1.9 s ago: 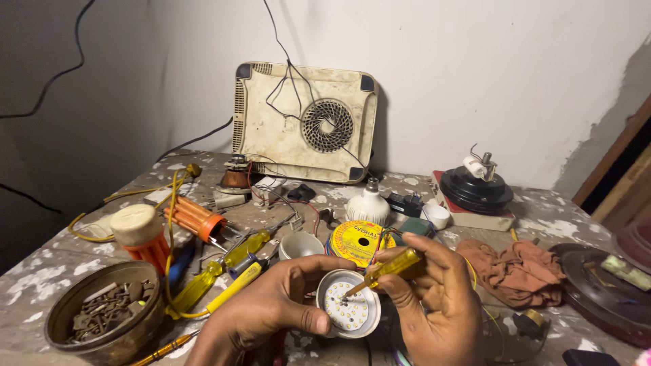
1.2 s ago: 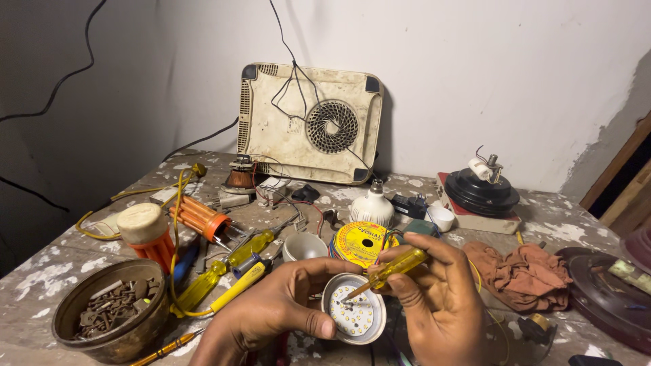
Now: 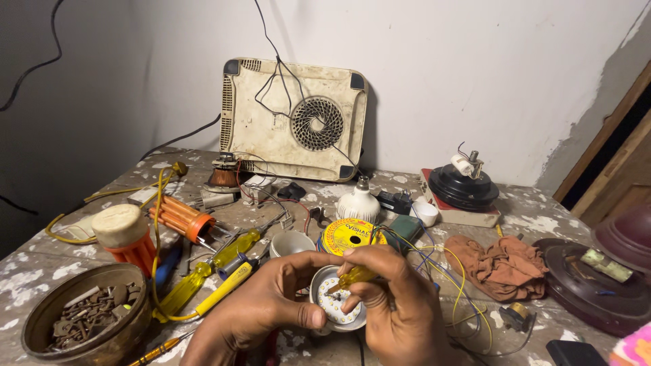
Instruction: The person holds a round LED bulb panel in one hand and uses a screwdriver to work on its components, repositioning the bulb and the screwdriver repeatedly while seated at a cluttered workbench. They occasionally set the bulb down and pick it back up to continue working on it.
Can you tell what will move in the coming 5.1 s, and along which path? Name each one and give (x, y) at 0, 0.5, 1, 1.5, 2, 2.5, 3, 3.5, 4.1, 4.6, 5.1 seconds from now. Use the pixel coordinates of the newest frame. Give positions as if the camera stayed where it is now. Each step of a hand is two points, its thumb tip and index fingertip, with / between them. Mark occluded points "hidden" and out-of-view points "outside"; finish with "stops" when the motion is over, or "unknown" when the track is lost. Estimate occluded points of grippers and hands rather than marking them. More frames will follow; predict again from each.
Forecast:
round LED bulb with exposed panel: (338, 299) (328, 286) (340, 295) (337, 299) (332, 298) (343, 304) (344, 303) (346, 308) (356, 309) (348, 302) (351, 308)
small yellow tester screwdriver: (353, 277) (354, 286) (369, 277) (344, 285) (329, 286) (338, 295) (342, 296) (338, 300) (352, 296) hidden hidden
left hand: (325, 321)/(348, 266) (322, 305)/(335, 257) (323, 317)/(344, 266) (318, 321)/(342, 272) (312, 321)/(339, 268) (322, 333)/(350, 273) (325, 332)/(351, 271) (329, 336)/(354, 275) (340, 337)/(363, 280) (328, 328)/(351, 273) (333, 337)/(358, 277)
right hand: (349, 285)/(351, 255) (336, 290)/(350, 269) (364, 295)/(365, 276) (371, 296)/(359, 284) (369, 293)/(341, 277) (394, 309)/(364, 286) (369, 309)/(378, 299) (352, 300)/(384, 300) (369, 306)/(375, 291) (367, 300)/(380, 292) (353, 305)/(377, 299)

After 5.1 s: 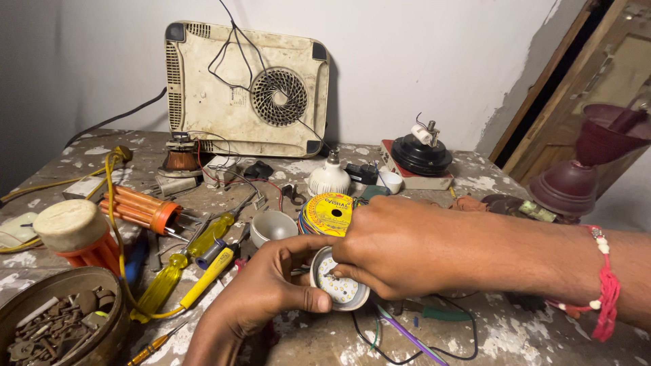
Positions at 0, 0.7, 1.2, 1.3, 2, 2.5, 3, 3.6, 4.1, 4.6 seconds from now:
round LED bulb with exposed panel: (339, 279) (345, 282) (345, 282) (344, 281) (340, 282) (339, 280) (344, 288) (345, 291) (335, 281) (332, 285)
small yellow tester screwdriver: hidden hidden hidden hidden hidden hidden (356, 281) (344, 285) (390, 276) (401, 280)
left hand: (326, 308)/(340, 249) (335, 311)/(349, 250) (332, 307)/(348, 252) (331, 304)/(346, 250) (327, 309)/(343, 252) (328, 306)/(342, 250) (332, 313)/(352, 256) (329, 320)/(351, 258) (318, 302)/(341, 248) (314, 311)/(335, 249)
right hand: (346, 276)/(366, 267) (350, 275)/(354, 267) (380, 284)/(372, 273) (375, 283)/(373, 271) (372, 278)/(365, 269) (362, 284)/(367, 275) (356, 287)/(349, 266) (353, 289)/(374, 288) (378, 284)/(382, 270) (388, 289)/(385, 261)

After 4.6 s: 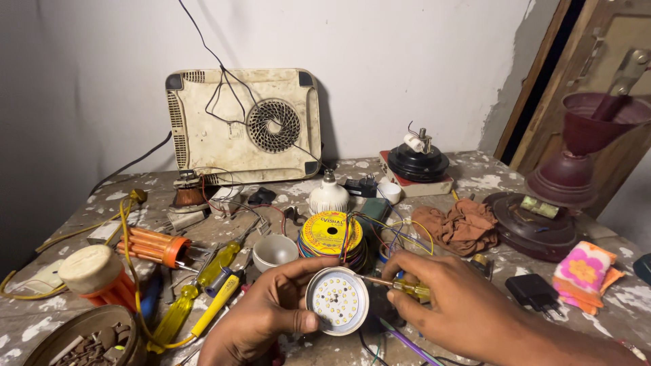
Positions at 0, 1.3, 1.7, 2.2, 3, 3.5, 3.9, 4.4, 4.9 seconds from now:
round LED bulb with exposed panel: (337, 301) (346, 301) (347, 300) (346, 290) (349, 286) stops
small yellow tester screwdriver: (405, 290) (395, 303) (393, 306) (383, 306) (391, 293) (388, 295) (387, 294) (360, 295) (362, 293)
left hand: (319, 329)/(338, 265) (328, 335)/(346, 264) (329, 333)/(347, 262) (332, 315)/(344, 255) (337, 310)/(347, 252) stops
right hand: (392, 300)/(388, 272) (393, 321)/(384, 299) (391, 327)/(384, 307) (385, 323)/(381, 307) (385, 308)/(384, 293) (383, 309)/(383, 293) (383, 308)/(383, 292) (383, 306)/(390, 292) (386, 300)/(392, 288)

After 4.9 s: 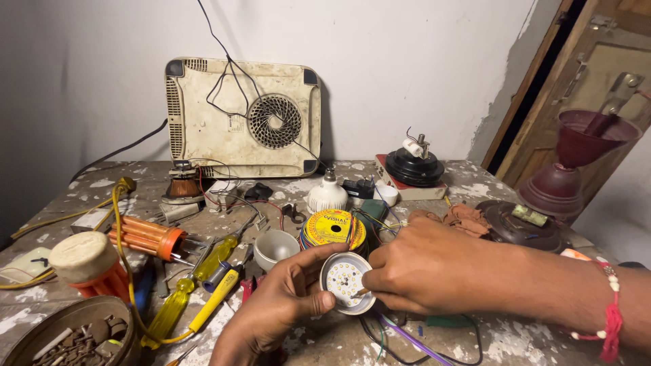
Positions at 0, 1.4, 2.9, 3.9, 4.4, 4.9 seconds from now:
round LED bulb with exposed panel: (348, 284) (342, 291) (346, 296) (342, 292) (325, 283) (308, 281)
small yellow tester screwdriver: (362, 292) (355, 296) (359, 303) (371, 301) (385, 290) (395, 282)
left hand: (336, 304)/(346, 250) (329, 296)/(344, 261) (330, 305)/(345, 269) (326, 300)/(339, 267) (308, 291)/(318, 255) (292, 289)/(298, 254)
right hand: (386, 299)/(392, 289) (373, 300)/(390, 289) (390, 306)/(386, 293) (375, 311)/(382, 309) (423, 273)/(422, 260) (394, 292)/(401, 284)

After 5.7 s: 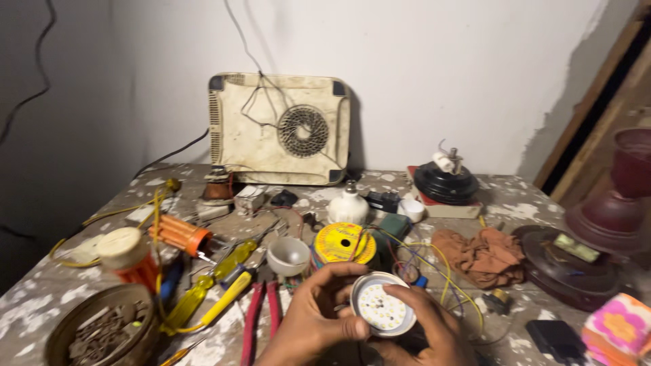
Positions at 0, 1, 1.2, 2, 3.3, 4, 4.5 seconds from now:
round LED bulb with exposed panel: (384, 304) (375, 289) (364, 281) (211, 252) (312, 257) (329, 299) (338, 305)
large yellow-handled screwdriver: (236, 259) (236, 259) (236, 259) hidden (367, 210) (386, 224) (409, 252)
left hand: (364, 332)/(364, 272) (377, 311)/(364, 263) (379, 302)/(348, 256) (248, 247)/(172, 257) (337, 277)/(285, 242) (352, 326)/(307, 266) (358, 339)/(325, 276)
right hand: (373, 343)/(389, 288) (381, 326)/(390, 264) (419, 245)/(428, 222) (247, 259)/(240, 252) (363, 214)/(369, 197) (386, 227)/(388, 203) (416, 253)/(412, 224)

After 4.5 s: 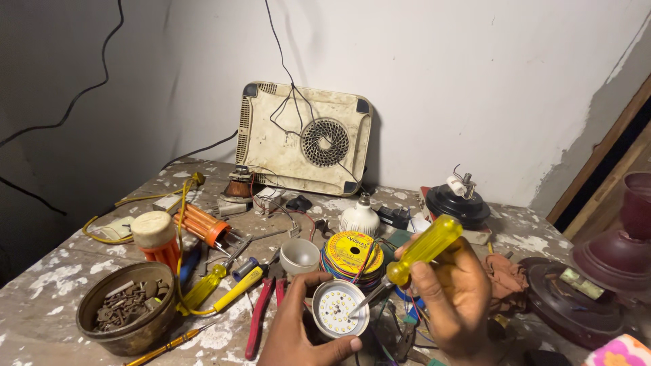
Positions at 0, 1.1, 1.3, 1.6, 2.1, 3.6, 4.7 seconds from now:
round LED bulb with exposed panel: (340, 309) (338, 307) (338, 307) (338, 307) (341, 309) (371, 336) (348, 347)
large yellow-handled screwdriver: (413, 260) (411, 263) (410, 264) (407, 264) (396, 248) (351, 276) (452, 307)
left hand: (355, 343)/(330, 280) (354, 337)/(325, 277) (355, 338)/(326, 278) (354, 337)/(325, 277) (356, 339)/(332, 276) (378, 351)/(364, 310) (344, 326)/(348, 310)
right hand: (419, 267)/(419, 239) (418, 274)/(419, 243) (418, 273)/(417, 243) (415, 274)/(417, 241) (400, 253)/(432, 201) (359, 266)/(347, 231) (473, 301)/(497, 300)

